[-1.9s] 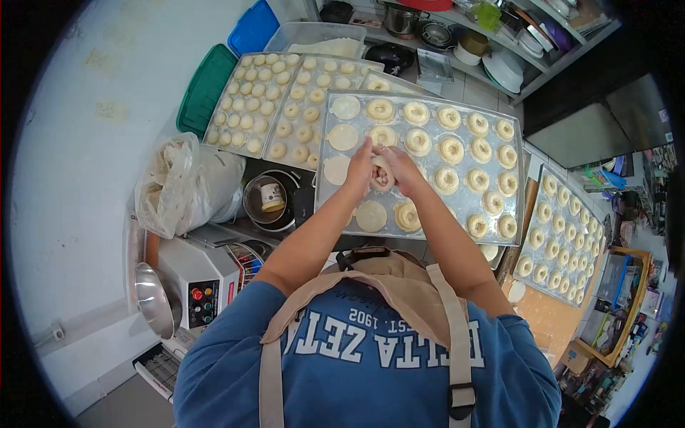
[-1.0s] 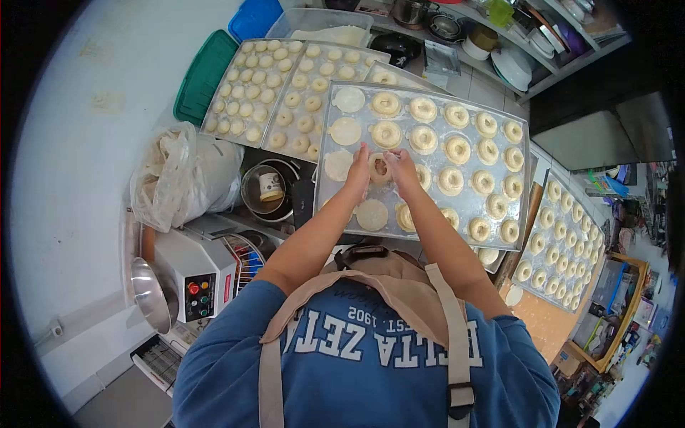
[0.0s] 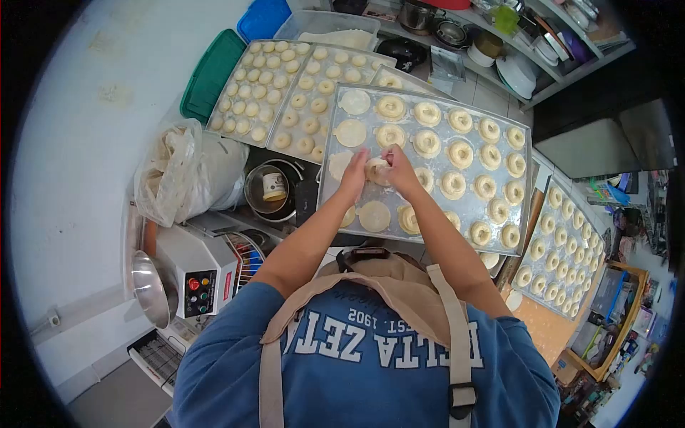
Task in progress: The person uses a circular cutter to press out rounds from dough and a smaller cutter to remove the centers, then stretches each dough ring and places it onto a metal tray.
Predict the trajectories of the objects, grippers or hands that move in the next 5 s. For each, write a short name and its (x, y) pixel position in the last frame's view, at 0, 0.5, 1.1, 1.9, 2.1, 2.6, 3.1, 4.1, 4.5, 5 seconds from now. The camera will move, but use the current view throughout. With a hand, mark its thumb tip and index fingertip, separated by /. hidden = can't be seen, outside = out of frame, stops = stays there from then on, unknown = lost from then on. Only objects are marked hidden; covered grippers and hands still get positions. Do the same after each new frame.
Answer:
raw dough ring: (378, 170) (390, 174) (390, 180) (384, 170) (387, 170) (386, 171) (385, 172) (392, 180) stops
floured dough ball: hidden hidden hidden hidden hidden hidden hidden (480, 407) (480, 407) (491, 397)
left hand: (361, 147)/(372, 152) (371, 140)/(389, 153) (373, 139)/(390, 154) (362, 144)/(377, 154) (368, 144)/(376, 152) (384, 164)/(379, 155) (376, 181)/(381, 169) (486, 307)/(516, 299) (486, 350)/(513, 349) (484, 346)/(510, 341)
right hand: (376, 171)/(380, 155) (386, 156)/(388, 151) (387, 145)/(386, 150) (390, 152)/(391, 153) (391, 152)/(395, 154) (394, 165)/(398, 154) (398, 179)/(394, 165) (480, 387)/(486, 388) (485, 409)/(489, 409) (486, 397)/(494, 397)

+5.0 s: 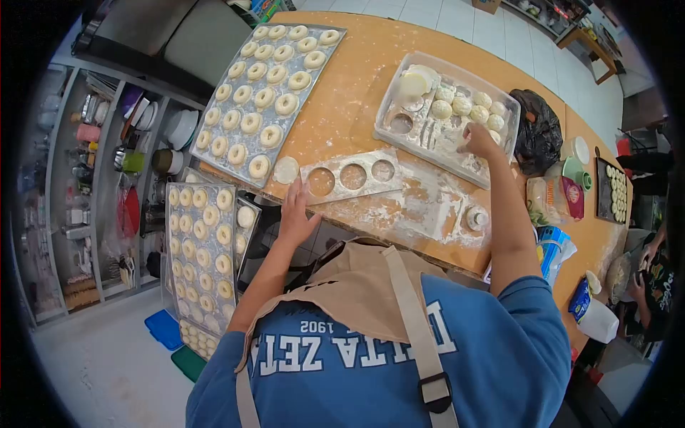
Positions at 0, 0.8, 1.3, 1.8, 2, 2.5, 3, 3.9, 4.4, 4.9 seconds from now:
white three-hole mold plate: (351, 177) (353, 177) (420, 201) (417, 200) stops
floured dough ball: (470, 134) (416, 199) stops
small round white dough press: (477, 218) (477, 218) (481, 225) (426, 202) (413, 199) (413, 201) (427, 197) (412, 199) stops
left hand: (320, 215)/(306, 181) (322, 206)/(322, 169) (378, 215)/(405, 181) stops
right hand: (463, 149)/(466, 132) (444, 193)/(451, 183) (483, 232)/(486, 220) (429, 208)/(428, 199) (419, 204)/(415, 195) (419, 206)/(414, 202) (431, 202)/(426, 193) (420, 206)/(413, 199) stops

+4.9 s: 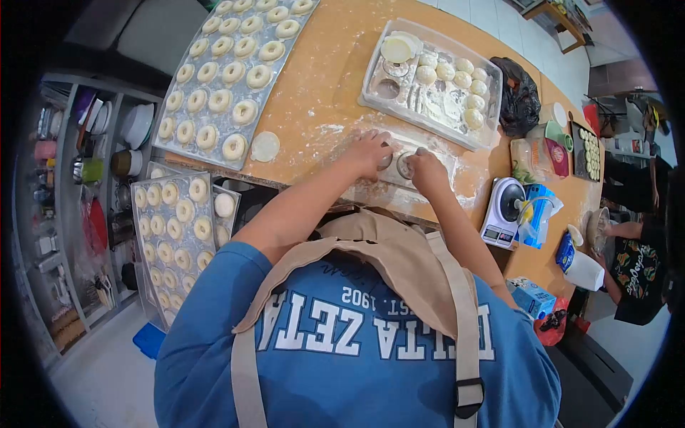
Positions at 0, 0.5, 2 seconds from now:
small round white dough press: (407, 165) (406, 165) (469, 177)

